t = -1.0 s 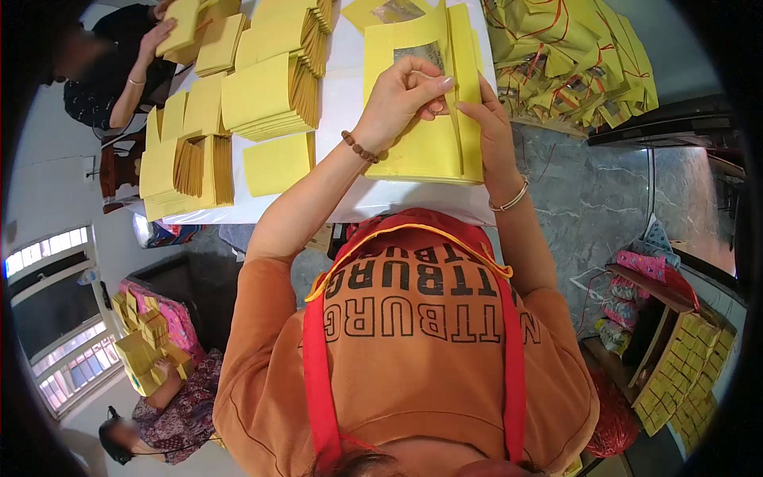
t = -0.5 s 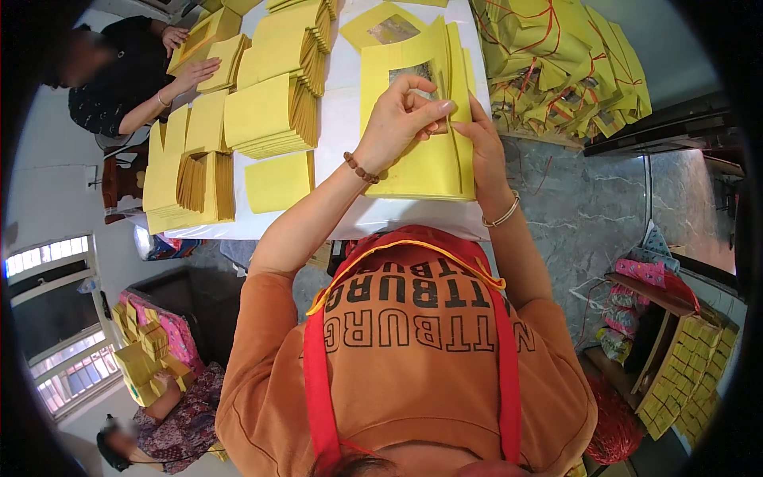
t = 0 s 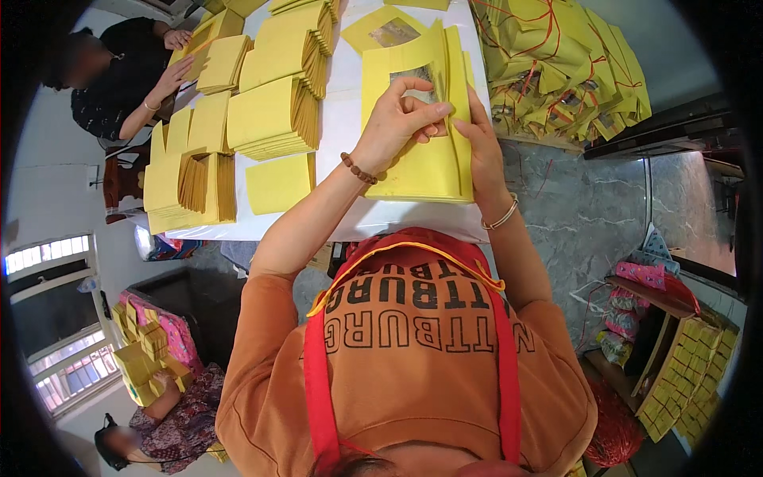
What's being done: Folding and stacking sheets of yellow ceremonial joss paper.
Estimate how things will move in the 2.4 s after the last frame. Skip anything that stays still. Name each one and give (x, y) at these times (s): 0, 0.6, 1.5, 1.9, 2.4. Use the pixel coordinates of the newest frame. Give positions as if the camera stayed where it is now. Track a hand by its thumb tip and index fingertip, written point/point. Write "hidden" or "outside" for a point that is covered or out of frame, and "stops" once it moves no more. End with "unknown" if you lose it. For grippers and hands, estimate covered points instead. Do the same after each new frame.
left hand: (442, 105)/(433, 93) (437, 90)/(426, 82) stops
right hand: (460, 119)/(462, 83) (450, 123)/(450, 85) (455, 120)/(449, 89) stops

